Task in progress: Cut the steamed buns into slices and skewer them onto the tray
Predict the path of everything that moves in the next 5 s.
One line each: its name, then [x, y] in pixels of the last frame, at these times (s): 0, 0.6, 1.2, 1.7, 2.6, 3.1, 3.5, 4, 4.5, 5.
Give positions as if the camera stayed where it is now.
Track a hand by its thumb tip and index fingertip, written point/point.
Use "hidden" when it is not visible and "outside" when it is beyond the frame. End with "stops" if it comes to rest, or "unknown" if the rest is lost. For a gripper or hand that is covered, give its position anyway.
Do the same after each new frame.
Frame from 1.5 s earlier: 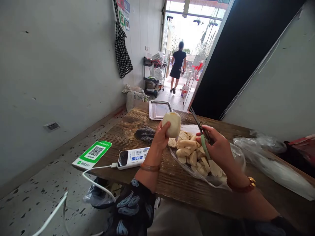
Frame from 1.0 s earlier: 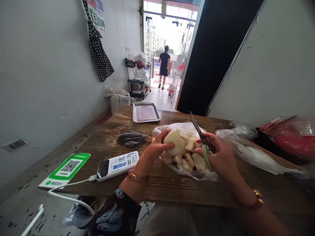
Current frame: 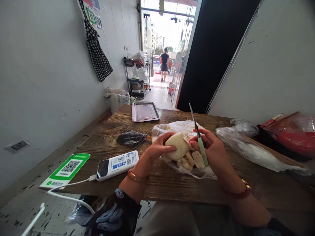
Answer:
white steamed bun: [177, 146] [176, 147] [175, 147] [175, 143] [169, 129] [163, 130] [161, 130] [164, 131] [159, 129] [153, 126]
green-handled scissors: [198, 134] [198, 131] [200, 128] [215, 128] [266, 130] [199, 143] [193, 122] [188, 122] [192, 106] [204, 105]
left hand: [177, 150]/[179, 138] [177, 150]/[179, 139] [175, 151]/[178, 140] [173, 145]/[175, 135] [168, 128]/[166, 123] [162, 126]/[161, 123] [159, 127]/[159, 124] [163, 129]/[161, 126] [158, 127]/[155, 127] [152, 124]/[148, 123]
right hand: [189, 144]/[193, 132] [189, 139]/[193, 129] [191, 137]/[193, 127] [201, 133]/[204, 126] [257, 131]/[261, 129] [196, 151]/[196, 140] [192, 127]/[193, 121] [192, 128]/[189, 121] [192, 113]/[191, 107] [200, 112]/[203, 105]

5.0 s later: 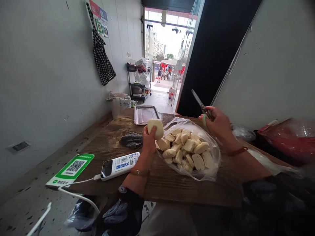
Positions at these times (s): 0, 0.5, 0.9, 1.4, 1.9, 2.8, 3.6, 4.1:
white steamed bun: [156, 128] [160, 131] [156, 130] [175, 140] [180, 146] stops
green-handled scissors: [204, 110] [196, 141] [174, 148] [199, 157] [206, 158] [206, 159] [207, 158] [209, 159]
left hand: [155, 126]/[151, 126] [157, 127]/[157, 126] [152, 126]/[154, 124] [173, 141]/[176, 134] [180, 145]/[181, 138] [185, 149]/[184, 140] stops
right hand: [200, 117]/[203, 110] [189, 148]/[191, 141] [169, 149]/[168, 148] [198, 172]/[196, 153] [207, 175]/[202, 153] [209, 180]/[199, 151] [208, 179]/[198, 149] [207, 167]/[198, 157]

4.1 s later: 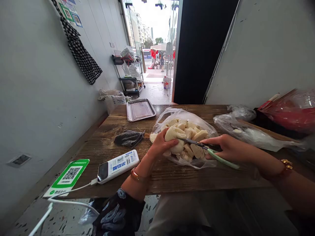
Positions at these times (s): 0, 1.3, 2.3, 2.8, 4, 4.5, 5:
green-handled scissors: [206, 148] [202, 144] [200, 143] [196, 141] [191, 139] [198, 136] [205, 143]
left hand: [179, 142]/[176, 131] [178, 140]/[179, 131] [174, 134]/[177, 131] [177, 136]/[179, 133] [175, 133]/[176, 133] [171, 133]/[171, 129] [174, 138]/[170, 123]
right hand: [204, 157]/[195, 147] [203, 162]/[193, 137] [200, 153]/[191, 138] [194, 156]/[187, 136] [187, 145]/[183, 137] [194, 145]/[190, 134] [205, 162]/[196, 135]

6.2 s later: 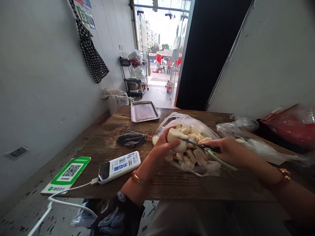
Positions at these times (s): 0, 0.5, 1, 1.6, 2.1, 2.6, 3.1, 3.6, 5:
green-handled scissors: [206, 149] [204, 148] [201, 146] [200, 146] [197, 145] [196, 147] [196, 147] [197, 139] [203, 149]
left hand: [180, 142]/[177, 128] [178, 138]/[180, 132] [182, 140]/[181, 134] [175, 136]/[178, 133] [180, 139]/[180, 134] [178, 139]/[179, 137] [179, 141]/[180, 137] [173, 134]/[175, 131] [180, 142]/[177, 127]
right hand: [205, 156]/[199, 147] [204, 163]/[195, 142] [199, 161]/[191, 141] [199, 155]/[193, 142] [194, 158]/[189, 140] [193, 153]/[190, 147] [193, 156]/[189, 146] [191, 146]/[191, 145] [202, 168]/[194, 142]

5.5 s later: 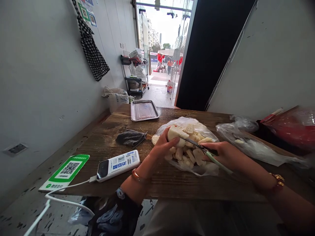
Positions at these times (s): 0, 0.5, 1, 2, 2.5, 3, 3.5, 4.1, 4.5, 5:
white steamed bun: [177, 136] [177, 136] [179, 137] [180, 140] [182, 141] [182, 140] [182, 143] [175, 137] [170, 133] [171, 132]
green-handled scissors: [204, 149] [206, 152] [207, 152] [199, 148] [199, 148] [199, 147] [197, 148] [196, 144] [198, 142] [205, 144]
left hand: [179, 140]/[177, 127] [176, 135]/[178, 129] [182, 142]/[179, 132] [182, 141]/[180, 133] [182, 142]/[182, 139] [181, 139]/[181, 135] [181, 140]/[181, 142] [171, 130]/[175, 130] [170, 130]/[171, 127] [173, 135]/[171, 127]
right hand: [201, 158]/[195, 150] [204, 163]/[197, 148] [203, 165]/[196, 145] [197, 158]/[192, 144] [195, 162]/[190, 142] [195, 155]/[191, 146] [192, 158]/[190, 146] [189, 150]/[192, 152] [192, 149]/[191, 142] [203, 157]/[198, 136]

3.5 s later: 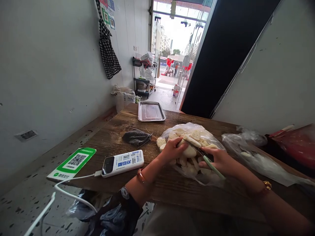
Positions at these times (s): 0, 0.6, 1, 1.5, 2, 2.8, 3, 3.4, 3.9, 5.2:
white steamed bun: [188, 147] [183, 141] [177, 136] [180, 136] [181, 134] [182, 138] stops
green-handled scissors: [203, 155] [203, 151] [205, 149] [212, 152] [210, 150] [209, 153] [208, 152] [211, 154] [209, 153] [208, 152]
left hand: [188, 145]/[187, 147] [180, 134]/[183, 134] [178, 133]/[179, 130] [182, 138]/[179, 131] [181, 138]/[180, 130] [183, 140]/[183, 132] [184, 141]/[184, 133] [183, 140]/[183, 133] [181, 137]/[183, 134] [184, 139]/[185, 135]
right hand: [198, 165]/[196, 152] [196, 156]/[197, 159] [200, 155]/[197, 148] [209, 165]/[205, 143] [206, 168]/[201, 141] [207, 170]/[201, 145] [207, 170]/[201, 145] [205, 161]/[201, 153] [204, 162]/[201, 148] [202, 164]/[199, 146]

